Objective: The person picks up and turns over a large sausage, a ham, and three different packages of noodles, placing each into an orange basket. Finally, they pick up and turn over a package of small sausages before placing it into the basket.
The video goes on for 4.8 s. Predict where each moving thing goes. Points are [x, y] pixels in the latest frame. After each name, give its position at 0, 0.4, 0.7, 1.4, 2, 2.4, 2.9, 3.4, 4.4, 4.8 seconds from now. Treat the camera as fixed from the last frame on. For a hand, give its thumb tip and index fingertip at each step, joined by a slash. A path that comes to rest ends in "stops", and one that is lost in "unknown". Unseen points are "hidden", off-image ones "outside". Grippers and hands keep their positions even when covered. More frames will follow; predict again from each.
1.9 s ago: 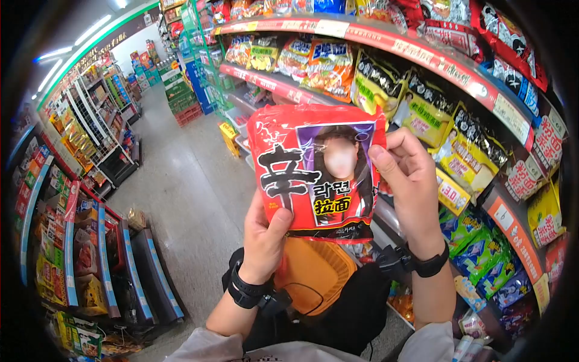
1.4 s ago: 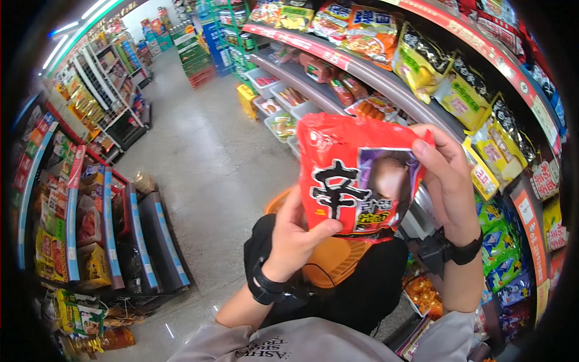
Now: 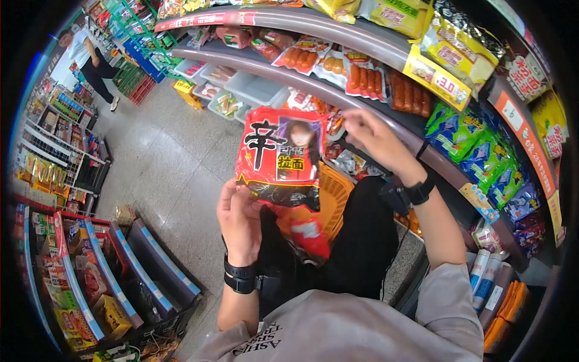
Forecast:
red Shin Ramyun noodle packet: [282, 156] [269, 166] [245, 178] [209, 209] [219, 198] [218, 172] [213, 167] [226, 178] [231, 191] [233, 194]
red and white cartoon noodle packet: [308, 235] [308, 235] [308, 235] [302, 202] [301, 203] [276, 146] hidden hidden hidden hidden
left hand: [244, 188]/[246, 179] [246, 193]/[248, 184] [226, 203]/[224, 195] [192, 233]/[190, 230] [199, 224]/[198, 222] [188, 215]/[184, 188] [176, 220]/[174, 182] [185, 228]/[184, 201] [187, 234]/[192, 218] [191, 237]/[193, 220]
right hand: [348, 127]/[345, 118] [313, 154]/[310, 153] [286, 148]/[288, 151] [306, 205]/[308, 189] [308, 210]/[310, 199] [284, 160]/[286, 132] [412, 28]/outside unknown

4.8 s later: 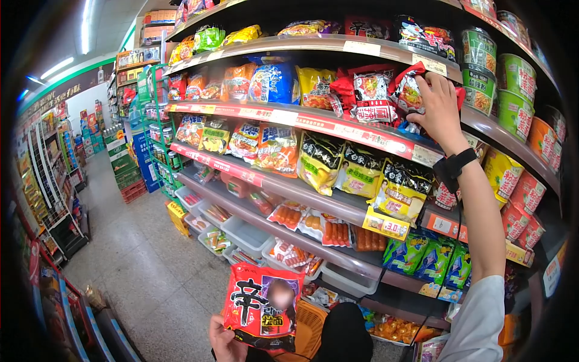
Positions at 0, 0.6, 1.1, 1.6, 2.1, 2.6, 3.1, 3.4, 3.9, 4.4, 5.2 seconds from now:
red Shin Ramyun noodle packet: [262, 306] [264, 305] [270, 306] [267, 306] [276, 285] [283, 301] [294, 301] [287, 298] [279, 296] stops
red and white cartoon noodle packet: [416, 91] [409, 89] [412, 90] [411, 93] [402, 119] stops
left hand: [229, 331]/[227, 321] [232, 328]/[229, 316] [237, 328]/[235, 320] [234, 328]/[234, 321] [249, 319]/[244, 309] [259, 322]/[252, 299] [254, 313]/[266, 299] [245, 310]/[260, 297] [272, 317]/[246, 288] [281, 330]/[241, 285] [268, 322]/[244, 285]
right hand: [415, 116]/[421, 78] [415, 103]/[411, 70] [421, 112]/[420, 75] [423, 110]/[420, 76] [338, 264]/[340, 215] [316, 312]/[307, 279] [327, 280]/[325, 281] [323, 292]/[315, 278] [315, 323]/[305, 301] [315, 315]/[306, 297] [314, 318]/[303, 296]

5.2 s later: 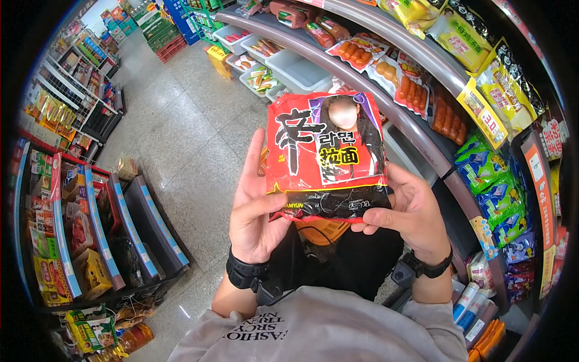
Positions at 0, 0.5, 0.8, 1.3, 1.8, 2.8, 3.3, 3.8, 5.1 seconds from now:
red Shin Ramyun noodle packet: [327, 156] [315, 145] [316, 158] [363, 158] [373, 165] [354, 189] [350, 190] [352, 186] hidden
left hand: [291, 201]/[269, 130] [293, 184]/[281, 135] [296, 193]/[283, 148] [344, 198]/[322, 135] [343, 212]/[327, 131] [344, 199]/[346, 171] unknown
right hand: [366, 214]/[360, 167] [416, 145]/[401, 129] [409, 150]/[400, 147] [402, 189]/[381, 166] [401, 213]/[387, 174] [391, 202]/[386, 173] [388, 204]/[383, 175] [400, 201]/[378, 184] unknown

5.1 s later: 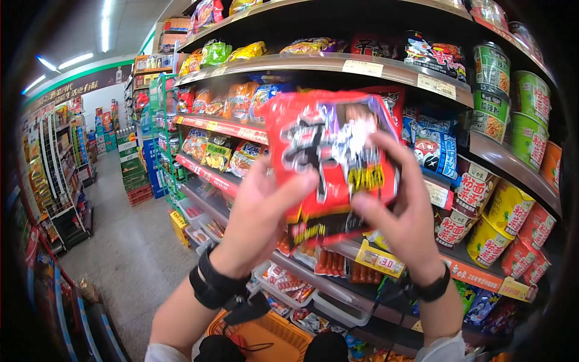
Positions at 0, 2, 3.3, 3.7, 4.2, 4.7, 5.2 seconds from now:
red and white cartoon noodle packet: hidden [393, 312] outside outside [381, 355] [313, 311] [298, 313]
left hand: [313, 175]/[300, 147] [349, 251]/[350, 206] [290, 347]/[293, 337] [295, 351]/[298, 340] [310, 360]/[313, 347] [300, 331]/[299, 318] [254, 314]/[274, 315]
right hand: [357, 200]/[377, 140] [431, 213]/[425, 208] outside outside [384, 357]/[395, 352] [347, 319]/[347, 304] [344, 308]/[330, 311]

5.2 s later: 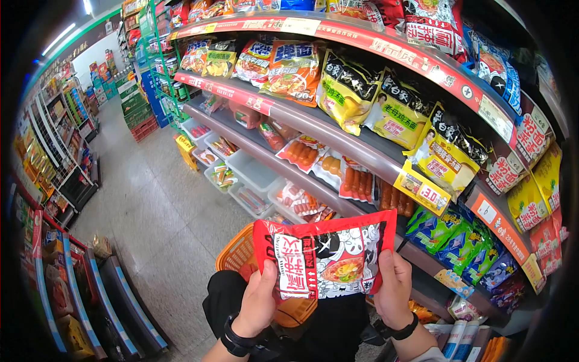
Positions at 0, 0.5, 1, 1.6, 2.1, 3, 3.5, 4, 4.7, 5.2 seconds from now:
red and white cartoon noodle packet: [324, 256] [325, 311] [295, 237] [305, 237] [309, 241] [370, 231] [349, 223] [527, 85] outside [467, 8]
red and white cartoon noodle packet: [430, 11] [430, 11] [430, 11] [430, 11] [430, 11] [430, 11] [430, 11] [430, 11] outside outside
left hand: [266, 260]/[292, 257] [296, 318]/[318, 284] [261, 252]/[269, 229] [302, 265]/[284, 234] [296, 278]/[280, 241] [329, 270]/[315, 224] [325, 258]/[306, 216] [440, 80]/[444, 61] [437, 46]/[429, 24] [434, 47]/[428, 25]
right hand: [382, 253]/[363, 253] [343, 283]/[344, 279] [370, 257]/[361, 221] [364, 249]/[368, 248] [343, 276]/[346, 241] [397, 275]/[430, 202] [376, 274]/[403, 222] [510, 142]/[516, 87] [479, 20]/[474, 1] [482, 23]/outside

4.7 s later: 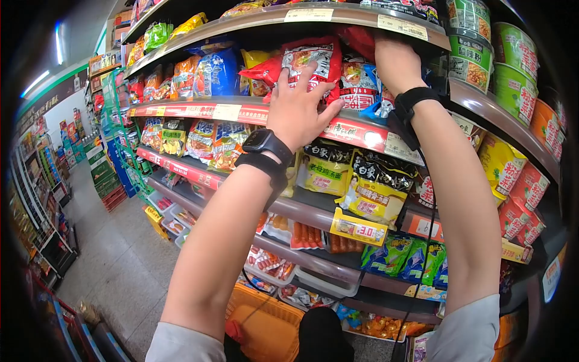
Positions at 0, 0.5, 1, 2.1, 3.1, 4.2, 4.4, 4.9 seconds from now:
red and white cartoon noodle packet: [360, 41] [362, 54] [363, 54] hidden hidden hidden hidden hidden
red and white cartoon noodle packet: [308, 63] [310, 64] [309, 63] [271, 99] hidden hidden hidden hidden
orange packet of small sausages: hidden hidden hidden hidden hidden [240, 265] [233, 276] [233, 281]
left hand: [338, 104]/[330, 83] [335, 106]/[329, 85] [336, 106]/[330, 85] [233, 203]/[224, 172] [250, 320]/[252, 316] [222, 275]/[221, 267] [218, 279]/[220, 271] [231, 282]/[228, 274]
right hand: [384, 54]/[377, 35] [387, 56]/[379, 32] [381, 66]/[371, 34] [343, 159]/[329, 127] [266, 263]/[261, 259] [241, 263]/[242, 250] [235, 272]/[235, 260] [233, 280]/[231, 267]

